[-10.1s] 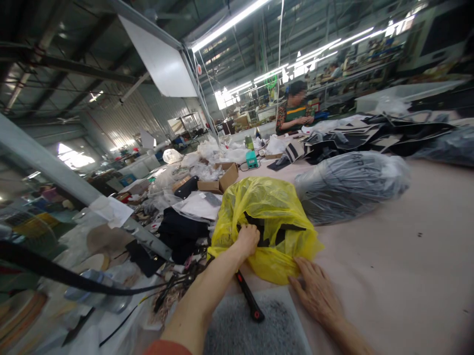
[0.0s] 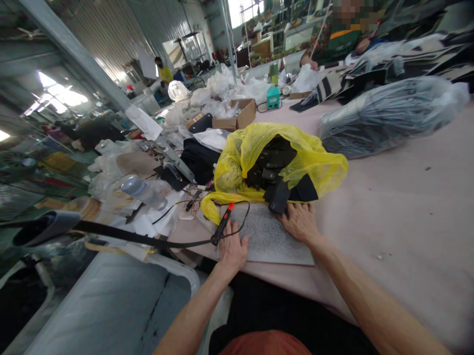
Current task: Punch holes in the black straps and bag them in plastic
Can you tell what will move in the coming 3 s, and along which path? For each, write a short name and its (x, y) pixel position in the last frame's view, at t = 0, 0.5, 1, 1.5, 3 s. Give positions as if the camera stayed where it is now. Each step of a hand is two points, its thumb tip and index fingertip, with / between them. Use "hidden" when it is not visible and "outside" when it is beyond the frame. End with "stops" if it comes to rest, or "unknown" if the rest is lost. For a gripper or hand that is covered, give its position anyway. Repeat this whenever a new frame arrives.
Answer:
red and black claw hammer: (224, 222) (224, 222) (224, 222) (228, 220) (259, 225)
gray speckled punching board: (268, 235) (280, 247) (283, 245) (282, 247) (278, 245)
left hand: (245, 236)/(236, 222) (248, 245)/(237, 234) (253, 242)/(241, 230) (232, 244)/(231, 234) (277, 248)/(277, 249)
right hand: (281, 212)/(286, 205) (301, 225)/(304, 213) (308, 220)/(306, 208) (320, 229)/(316, 214) (256, 226)/(254, 233)

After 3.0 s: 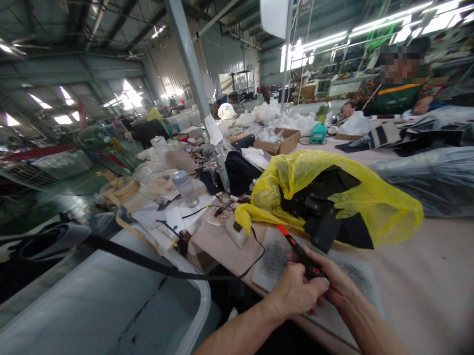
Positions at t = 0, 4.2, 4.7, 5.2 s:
red and black claw hammer: (298, 251) hidden (444, 317) (444, 317)
left hand: (328, 284)/(322, 285) (251, 214)/(247, 212) unknown

